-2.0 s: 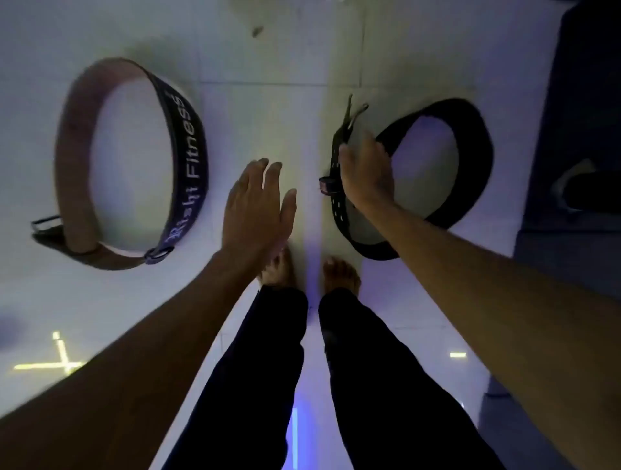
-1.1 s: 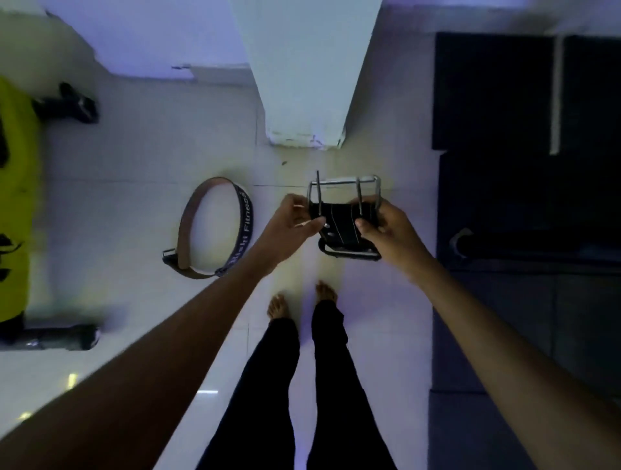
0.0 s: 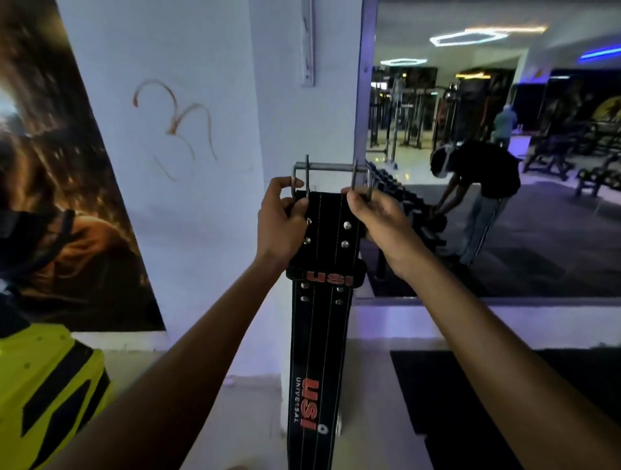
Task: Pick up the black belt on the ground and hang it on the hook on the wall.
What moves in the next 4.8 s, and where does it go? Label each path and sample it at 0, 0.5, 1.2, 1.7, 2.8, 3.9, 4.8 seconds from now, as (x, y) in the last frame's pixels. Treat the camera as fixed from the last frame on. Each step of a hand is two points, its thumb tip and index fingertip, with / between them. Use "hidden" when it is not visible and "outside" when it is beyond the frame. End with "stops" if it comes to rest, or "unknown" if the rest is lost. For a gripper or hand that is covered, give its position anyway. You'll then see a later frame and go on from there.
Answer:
black USI weightlifting belt: (314, 402) (288, 298) (284, 294) (287, 296) (296, 281) (301, 263) (313, 280)
left hand: (301, 202)/(300, 189) (261, 42)/(257, 22) (249, 14)/outside (252, 11)/outside (262, 14)/outside (281, 137)/(290, 136) (303, 200)/(307, 196)
right hand: (346, 192)/(340, 194) (311, 135)/(316, 122) (293, 245)/(299, 239) (301, 246)/(306, 246) (317, 13)/(318, 9) (328, 10)/outside (336, 27)/(339, 17)

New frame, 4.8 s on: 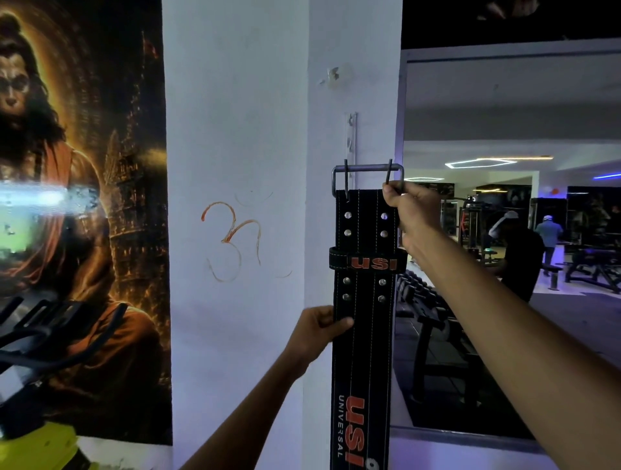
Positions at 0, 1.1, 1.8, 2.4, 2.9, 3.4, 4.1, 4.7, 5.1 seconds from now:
black USI weightlifting belt: (361, 417) (367, 429) (403, 407) (360, 348) (341, 312) (346, 308) (345, 308) (343, 330) (343, 330)
left hand: (350, 324)/(353, 320) (345, 231)/(341, 216) (370, 228)/(378, 221) (345, 217)/(345, 217) (337, 205)/(337, 206) (339, 212)/(336, 208) (338, 215)/(330, 208) (328, 243)/(335, 246) (326, 312)/(316, 299)
right hand: (382, 192)/(384, 185) (383, 217)/(398, 226) (411, 214)/(410, 210) (373, 211)/(373, 207) (358, 203)/(359, 203) (358, 210)/(364, 206) (360, 213)/(369, 206) (372, 245)/(373, 239) (359, 321)/(362, 311)

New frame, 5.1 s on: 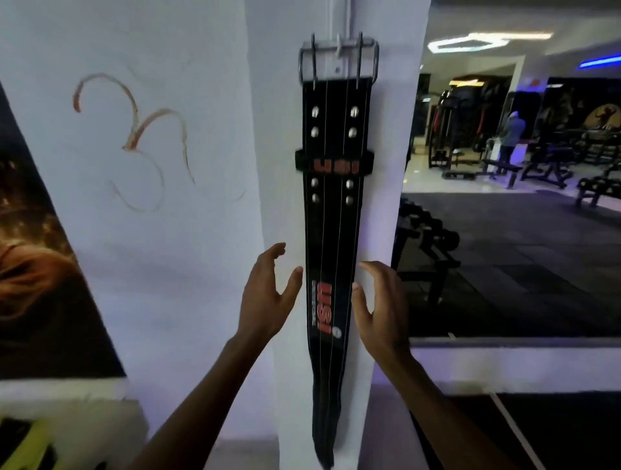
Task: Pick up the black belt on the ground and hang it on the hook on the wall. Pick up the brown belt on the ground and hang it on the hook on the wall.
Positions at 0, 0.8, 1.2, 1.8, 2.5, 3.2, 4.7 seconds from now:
brown Rishi Fitness weightlifting belt: hidden outside outside outside outside outside (312, 447)
left hand: (301, 269)/(283, 245) outside outside outside outside (183, 430)/(167, 422) unknown
right hand: (358, 282)/(362, 264) outside outside outside outside (242, 459)/(267, 454) outside

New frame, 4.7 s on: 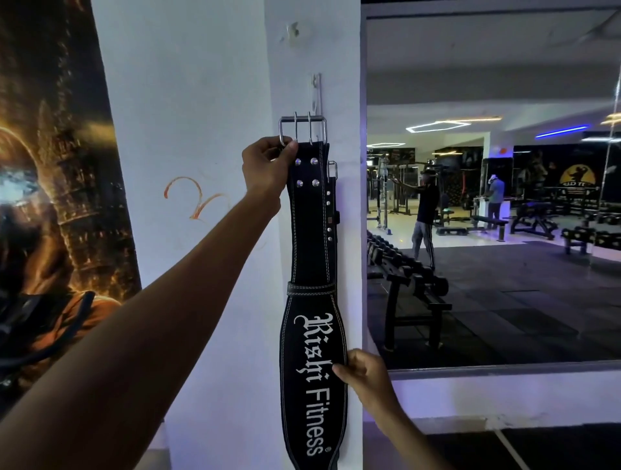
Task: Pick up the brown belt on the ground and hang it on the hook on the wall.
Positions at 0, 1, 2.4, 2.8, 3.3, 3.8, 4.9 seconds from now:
brown Rishi Fitness weightlifting belt: (314, 378) (331, 389) (353, 403) (352, 415) (349, 422) (354, 433) (346, 321)
left hand: (297, 147)/(294, 148) (318, 194)/(308, 176) (342, 373)/(342, 369) (343, 331)/(330, 345) (325, 210)/(313, 187) (329, 215)/(335, 194) (323, 161)/(321, 146)
right hand: (332, 374)/(341, 377) (326, 160)/(330, 151) (357, 180)/(361, 168) (358, 194)/(362, 182) (347, 203)/(364, 200) (352, 206)/(347, 196) (339, 151)/(339, 147)

